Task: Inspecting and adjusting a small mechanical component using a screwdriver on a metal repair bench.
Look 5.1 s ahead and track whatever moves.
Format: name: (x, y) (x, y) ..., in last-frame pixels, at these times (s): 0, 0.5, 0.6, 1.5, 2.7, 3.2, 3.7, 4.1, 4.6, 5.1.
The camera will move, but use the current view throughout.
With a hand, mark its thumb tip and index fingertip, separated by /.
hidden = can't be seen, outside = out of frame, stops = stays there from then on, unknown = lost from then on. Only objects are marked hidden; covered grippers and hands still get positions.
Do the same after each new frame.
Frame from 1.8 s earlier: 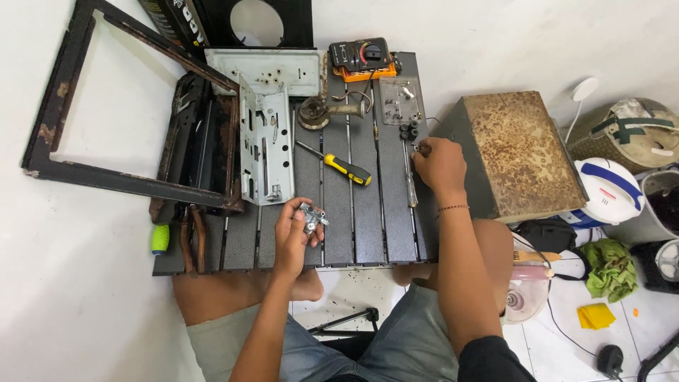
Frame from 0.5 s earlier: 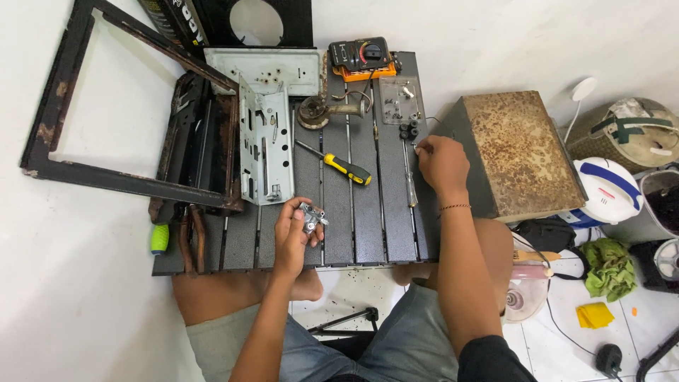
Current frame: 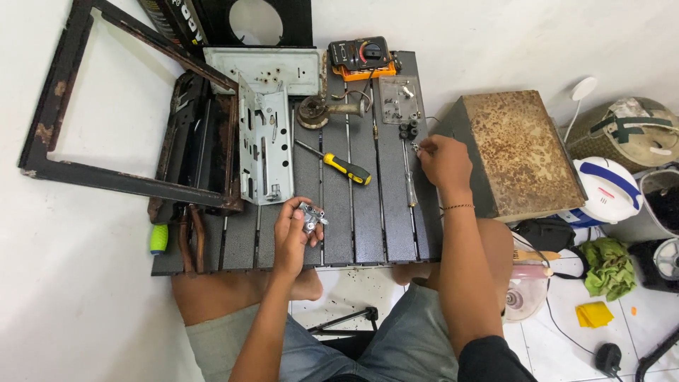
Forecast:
right hand: (424, 153)/(423, 147) (419, 152)/(423, 145) (421, 154)/(424, 149) (418, 153)/(420, 150) (317, 218)/(313, 212) (319, 210)/(314, 203) (402, 145)/(401, 144) (421, 142)/(424, 139) (422, 141)/(423, 139) (427, 147)/(423, 143)

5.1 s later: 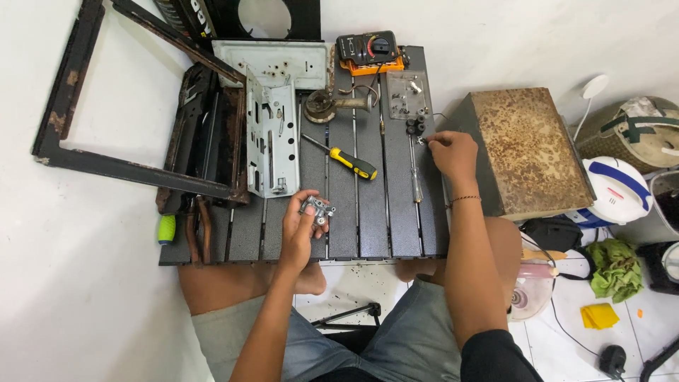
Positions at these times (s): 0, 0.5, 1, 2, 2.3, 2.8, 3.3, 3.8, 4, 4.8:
small silver metal valve body: (318, 210) (320, 209) (318, 209) (325, 203) (323, 201) (303, 199) (303, 199) (308, 202) (310, 204) (317, 214)
yellow and black screwdriver: (345, 159) (345, 159) (345, 159) (345, 159) (345, 159) (345, 159) (345, 159) (345, 160) (350, 157) (382, 184)
left hand: (310, 208)/(315, 194) (311, 207)/(317, 193) (304, 206)/(314, 194) (334, 220)/(318, 189) (331, 218)/(317, 186) (298, 202)/(297, 181) (303, 207)/(297, 181) (306, 210)/(309, 193) (307, 210)/(311, 190) (330, 221)/(325, 195)
right hand: (433, 145)/(430, 140) (433, 144)/(430, 139) (440, 133)/(437, 130) (340, 194)/(334, 195) (340, 195)/(333, 194) (318, 221)/(311, 215) (324, 242)/(314, 240) (354, 178)/(361, 154) (356, 168)/(364, 161) (391, 166)/(396, 171)

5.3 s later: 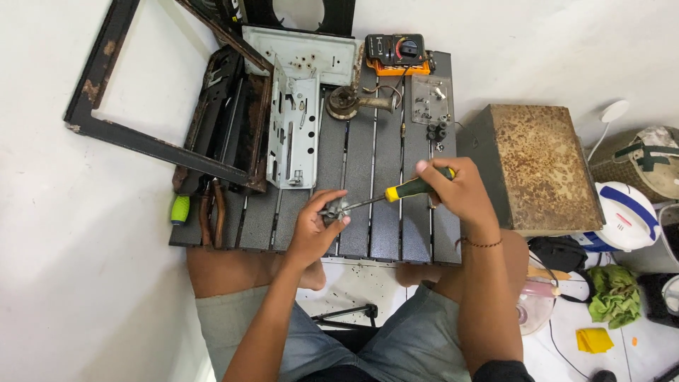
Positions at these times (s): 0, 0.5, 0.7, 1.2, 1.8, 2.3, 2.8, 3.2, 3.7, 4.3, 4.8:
yellow and black screwdriver: (404, 189) (408, 193) (407, 193) (400, 196) (404, 188) (403, 193) (405, 191) (406, 192) (391, 173) (361, 180) (361, 180)
right hand: (416, 163)/(420, 188) (419, 171)/(429, 196) (418, 173)/(431, 199) (412, 178)/(419, 200) (411, 195)/(418, 172) (421, 167)/(419, 191) (410, 188)/(415, 195) (408, 193)/(413, 189) (393, 177)/(389, 173) (346, 198)/(345, 194) (349, 199)/(348, 197)

